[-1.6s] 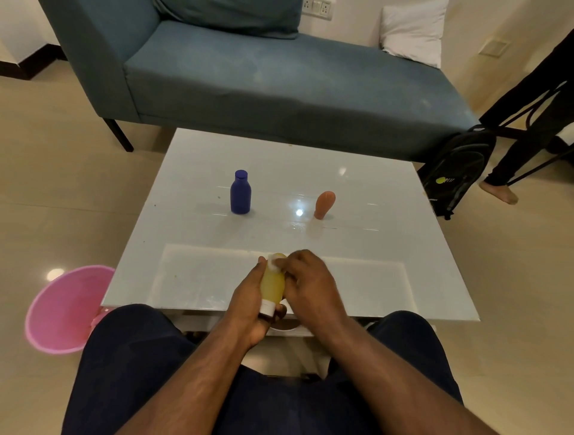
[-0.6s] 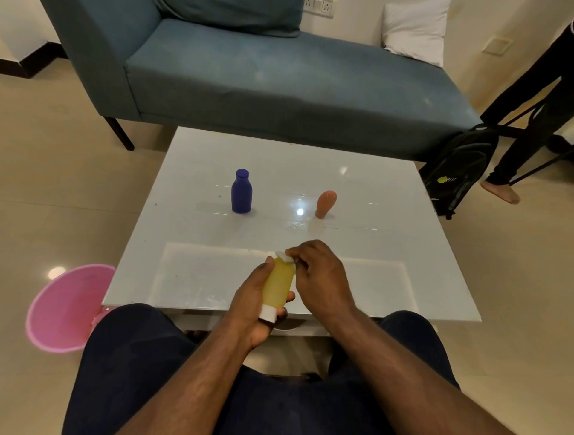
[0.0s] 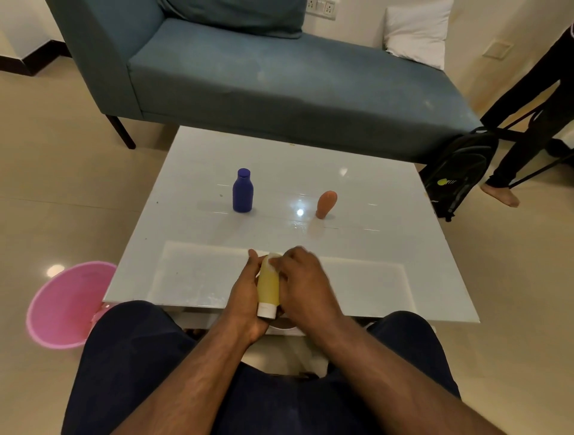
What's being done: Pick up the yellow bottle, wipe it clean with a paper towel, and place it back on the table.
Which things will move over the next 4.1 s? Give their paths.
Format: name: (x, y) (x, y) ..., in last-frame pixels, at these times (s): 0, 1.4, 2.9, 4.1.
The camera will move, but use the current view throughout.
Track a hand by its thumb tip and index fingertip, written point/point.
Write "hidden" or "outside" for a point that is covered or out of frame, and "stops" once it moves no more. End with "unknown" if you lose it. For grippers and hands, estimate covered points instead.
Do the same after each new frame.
yellow bottle with white cap: (268, 285) (273, 290) (274, 278) (289, 287)
small folded paper towel: (274, 263) (277, 260) (277, 269) (300, 260)
left hand: (257, 253)/(283, 262) (269, 259)/(283, 266) (261, 258)/(292, 269) (283, 268)/(298, 276)
right hand: (276, 275)/(272, 260) (289, 263)/(281, 258) (278, 282)/(272, 269) (303, 268)/(295, 263)

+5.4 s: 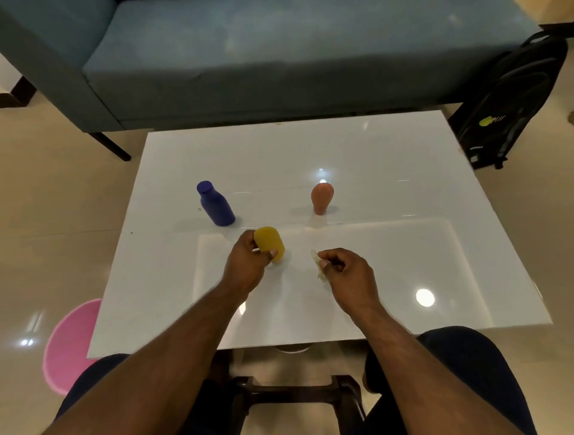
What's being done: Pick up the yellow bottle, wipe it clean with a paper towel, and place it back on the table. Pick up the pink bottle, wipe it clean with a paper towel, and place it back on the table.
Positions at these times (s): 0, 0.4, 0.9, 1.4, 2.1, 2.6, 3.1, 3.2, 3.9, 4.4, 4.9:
yellow bottle with white cap: (270, 244) (267, 202) stops
pink bottle: (322, 197) (322, 197) (322, 197) (322, 197) (322, 197) (275, 266) (263, 316) (264, 325) (254, 326) (251, 320) (253, 331)
small folded paper towel: (320, 265) (320, 260) (321, 260) (323, 263) (328, 256) (328, 267) (277, 291) (264, 282) (248, 305) (235, 348) (248, 314)
left hand: (275, 253)/(265, 236) (268, 211)/(267, 200) (274, 209)/(270, 195) (275, 241)/(270, 230) (321, 206)/(318, 198) (269, 263)/(274, 261) (244, 316)/(269, 308) (245, 320)/(271, 311) (224, 312)/(271, 310) (220, 313)/(275, 316) (219, 314)/(275, 312)
right hand: (321, 259)/(319, 256) (322, 255)/(320, 252) (323, 256)/(321, 253) (323, 256)/(321, 252) (331, 254)/(329, 247) (331, 262)/(328, 258) (288, 290)/(278, 277) (274, 289)/(262, 271) (249, 339)/(245, 311) (240, 381)/(239, 355) (259, 330)/(252, 304)

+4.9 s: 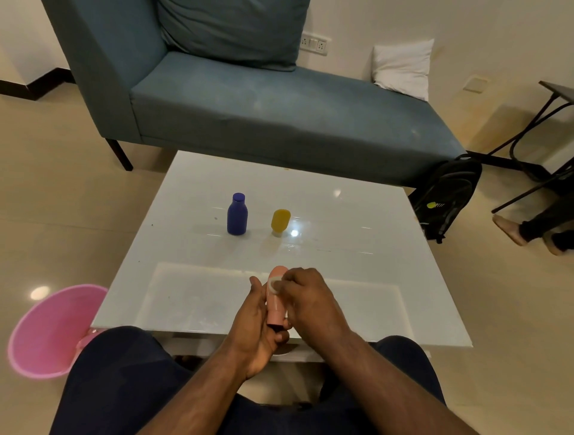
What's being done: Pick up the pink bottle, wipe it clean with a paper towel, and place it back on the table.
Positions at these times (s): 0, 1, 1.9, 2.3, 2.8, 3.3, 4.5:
small folded paper towel: (274, 285) (282, 284) (276, 277) (281, 276) (276, 275) (266, 301) (273, 293)
left hand: (257, 278)/(290, 290) (249, 278)/(284, 285) (256, 286)/(278, 291) (266, 288)/(281, 291) (260, 283)/(286, 293) (253, 281)/(283, 294) (256, 287)/(271, 287)
right hand: (281, 298)/(278, 279) (284, 301)/(278, 286) (283, 285)/(277, 276) (286, 283)/(281, 273) (273, 296)/(272, 274) (264, 332)/(258, 308) (283, 301)/(274, 295)

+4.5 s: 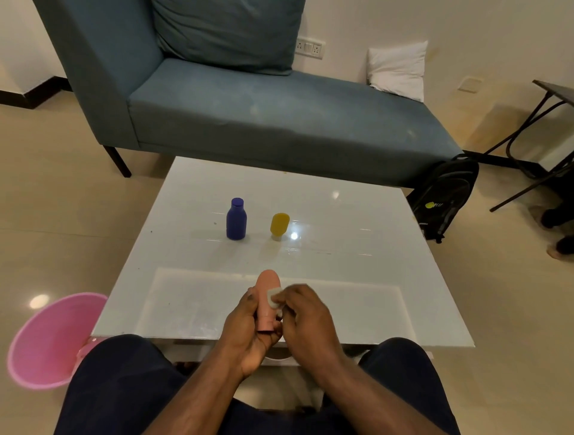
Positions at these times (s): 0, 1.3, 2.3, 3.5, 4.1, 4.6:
small folded paper towel: (274, 298) (274, 278) (272, 281) (294, 277) (269, 302) (262, 312)
left hand: (256, 292)/(271, 292) (258, 284)/(280, 304) (260, 283)/(284, 295) (259, 281)/(277, 296) stops
right hand: (284, 306)/(274, 299) (277, 291)/(272, 274) (270, 297)/(268, 281) (305, 285)/(292, 275) (280, 305)/(271, 297) (272, 321)/(260, 312)

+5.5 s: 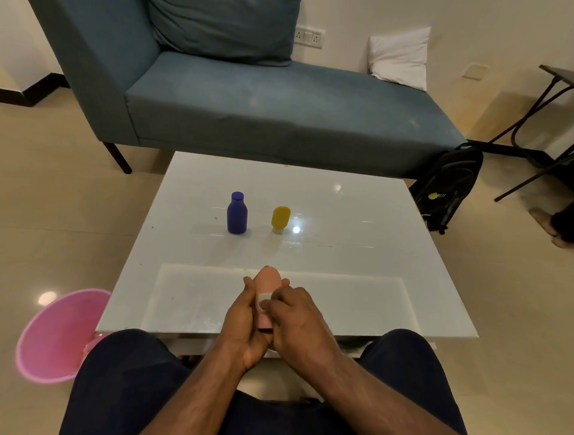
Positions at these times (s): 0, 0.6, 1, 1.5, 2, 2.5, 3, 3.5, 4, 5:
pink bottle: (265, 294) (276, 305) (274, 304) (266, 308) (262, 302) stops
small folded paper towel: (264, 301) (282, 272) (287, 279) (267, 290) (261, 295) (263, 303) (262, 303) (264, 302) (259, 299) (256, 307)
left hand: (255, 279)/(282, 286) (272, 282)/(286, 285) (265, 281)/(278, 285) (267, 283)/(286, 293) (257, 276)/(281, 290) (249, 276)/(276, 289) stops
right hand: (267, 320)/(262, 301) (285, 281)/(278, 270) (296, 282)/(285, 278) (279, 297)/(267, 291) (269, 309)/(260, 297) (273, 314)/(262, 304) (272, 306)/(263, 297) (274, 310)/(264, 302) (265, 315)/(255, 302) (267, 322)/(255, 312)

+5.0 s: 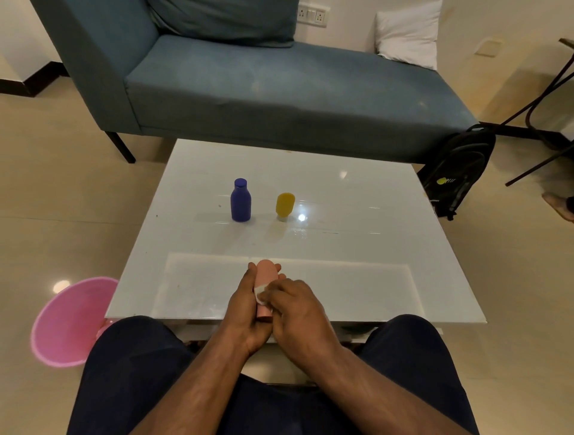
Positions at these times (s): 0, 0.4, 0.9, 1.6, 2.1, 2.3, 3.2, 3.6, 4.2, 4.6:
pink bottle: (265, 288) (276, 291) (274, 294) (274, 297) (271, 301) (273, 300) (268, 294) (266, 294) (273, 281) (272, 279)
small folded paper towel: (261, 293) (284, 260) (291, 271) (285, 268) (282, 271) (281, 269) (272, 293) (270, 298) (286, 260) (285, 264)
left hand: (255, 265)/(281, 273) (265, 266)/(278, 276) (270, 267)/(280, 276) (276, 267)/(287, 278) (270, 267)/(280, 281) (268, 266)/(287, 284) (266, 269)/(282, 277) (263, 271)/(271, 270) (270, 270)/(277, 273) (265, 273)/(277, 271)
right hand: (272, 309)/(260, 298) (297, 266)/(284, 259) (297, 266)/(285, 259) (297, 264)/(282, 258) (290, 276)/(280, 267) (288, 274)/(281, 263) (280, 298)/(270, 286) (280, 309)/(267, 295) (298, 273)/(286, 258) (297, 268)/(286, 257)

